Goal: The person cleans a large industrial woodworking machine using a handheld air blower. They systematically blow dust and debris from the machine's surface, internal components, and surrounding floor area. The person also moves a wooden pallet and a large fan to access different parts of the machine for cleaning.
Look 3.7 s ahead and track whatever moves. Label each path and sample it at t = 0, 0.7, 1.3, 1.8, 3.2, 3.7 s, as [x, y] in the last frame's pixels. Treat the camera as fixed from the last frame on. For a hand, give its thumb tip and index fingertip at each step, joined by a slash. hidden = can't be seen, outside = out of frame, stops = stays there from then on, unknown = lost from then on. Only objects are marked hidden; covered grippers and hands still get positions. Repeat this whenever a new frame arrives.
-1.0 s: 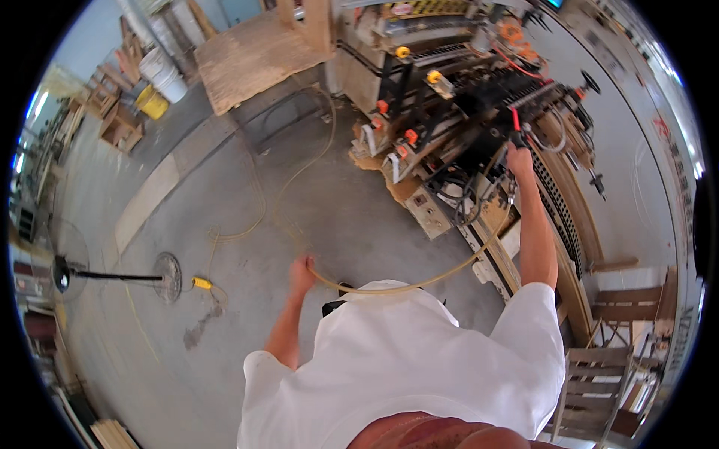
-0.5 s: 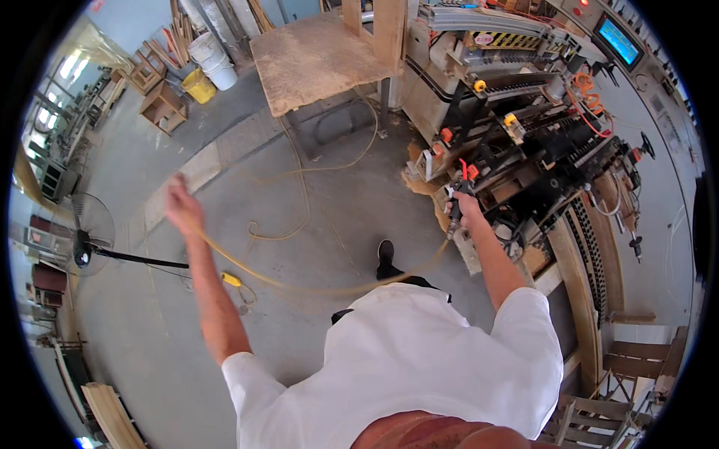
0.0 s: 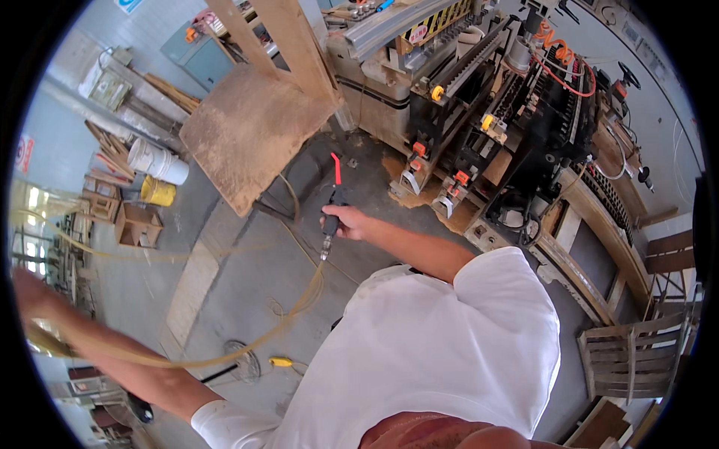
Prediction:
air blow gun with red nozzle: [334, 207] [293, 127] [265, 115] [265, 115] hidden hidden
yellow air hose: [238, 291] [213, 207] [231, 177] [231, 177] hidden hidden
right hand: [328, 209]/[327, 212] [265, 127]/[270, 131] [414, 307]/[417, 311] [413, 349]/[409, 354] unknown

